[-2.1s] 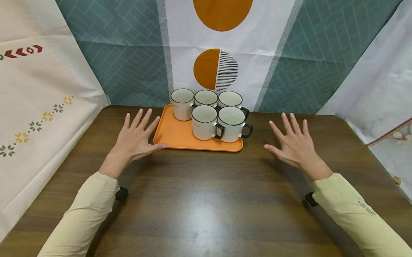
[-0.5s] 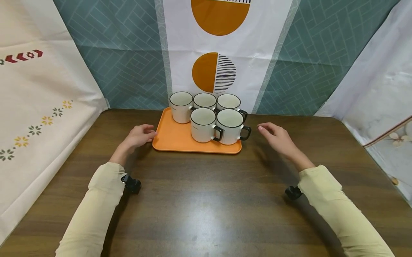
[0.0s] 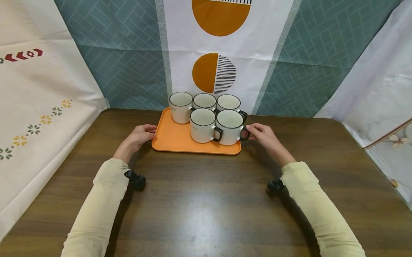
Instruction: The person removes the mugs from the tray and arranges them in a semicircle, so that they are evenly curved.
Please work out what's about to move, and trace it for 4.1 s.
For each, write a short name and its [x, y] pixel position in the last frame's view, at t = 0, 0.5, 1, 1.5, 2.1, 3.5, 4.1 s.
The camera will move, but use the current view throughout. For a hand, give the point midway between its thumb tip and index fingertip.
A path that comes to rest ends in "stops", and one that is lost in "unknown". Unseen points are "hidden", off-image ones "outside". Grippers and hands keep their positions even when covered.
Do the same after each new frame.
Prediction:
white mug with black handle: [229, 127] [229, 128] [229, 127] [229, 128] [235, 124] [259, 96] [263, 102]
right hand: [244, 129] [240, 132] [244, 132] [245, 131] [252, 128] [275, 106] [276, 110]

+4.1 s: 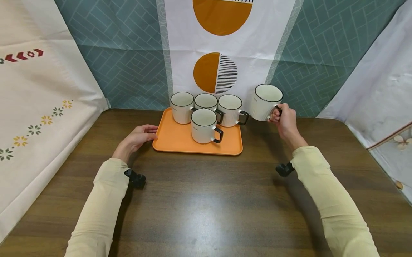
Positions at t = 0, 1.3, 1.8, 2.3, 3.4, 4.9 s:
white mug with black handle: [265, 102] [263, 113] stops
right hand: [278, 110] [270, 118] [278, 114] [288, 102] [217, 128] [213, 133]

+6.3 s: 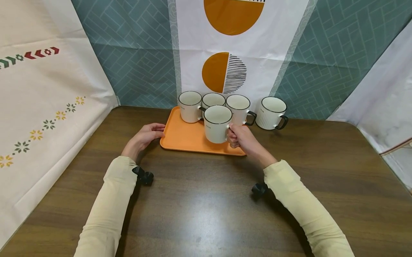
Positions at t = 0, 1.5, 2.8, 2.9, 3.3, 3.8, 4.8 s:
white mug with black handle: [218, 124] [293, 82] [305, 111] [303, 114] [298, 119] stops
right hand: [230, 131] [307, 89] [313, 118] [311, 120] [305, 126] [308, 127] [307, 128]

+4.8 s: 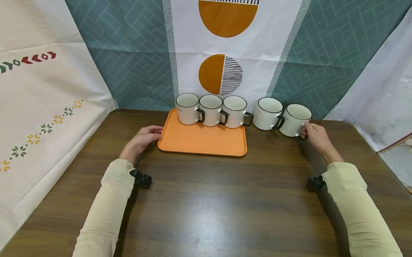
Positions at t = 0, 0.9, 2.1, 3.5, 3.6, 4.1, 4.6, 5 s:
right hand: [303, 128] [300, 127] [302, 110] [243, 119] [242, 119] [241, 119] [241, 120] [247, 115]

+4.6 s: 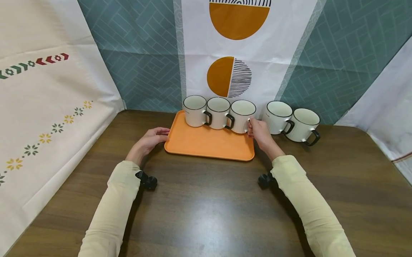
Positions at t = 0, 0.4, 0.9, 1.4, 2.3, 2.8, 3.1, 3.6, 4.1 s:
white mug with black handle: [242, 116] [247, 112] [264, 100] [310, 95] [348, 115] [338, 131] [332, 136] [332, 138] [329, 140]
right hand: [249, 123] [255, 118] [277, 107] [324, 103] [360, 123] [347, 139] [339, 144] [338, 147] [335, 149]

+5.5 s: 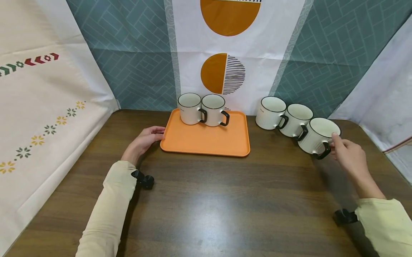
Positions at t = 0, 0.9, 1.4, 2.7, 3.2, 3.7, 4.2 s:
white mug with black handle: [213, 110] [213, 110] [213, 110] [217, 114] [219, 118] [225, 115] [242, 116]
right hand: [329, 142] [279, 120] [238, 116] [220, 122] [223, 129] [229, 129] [247, 130]

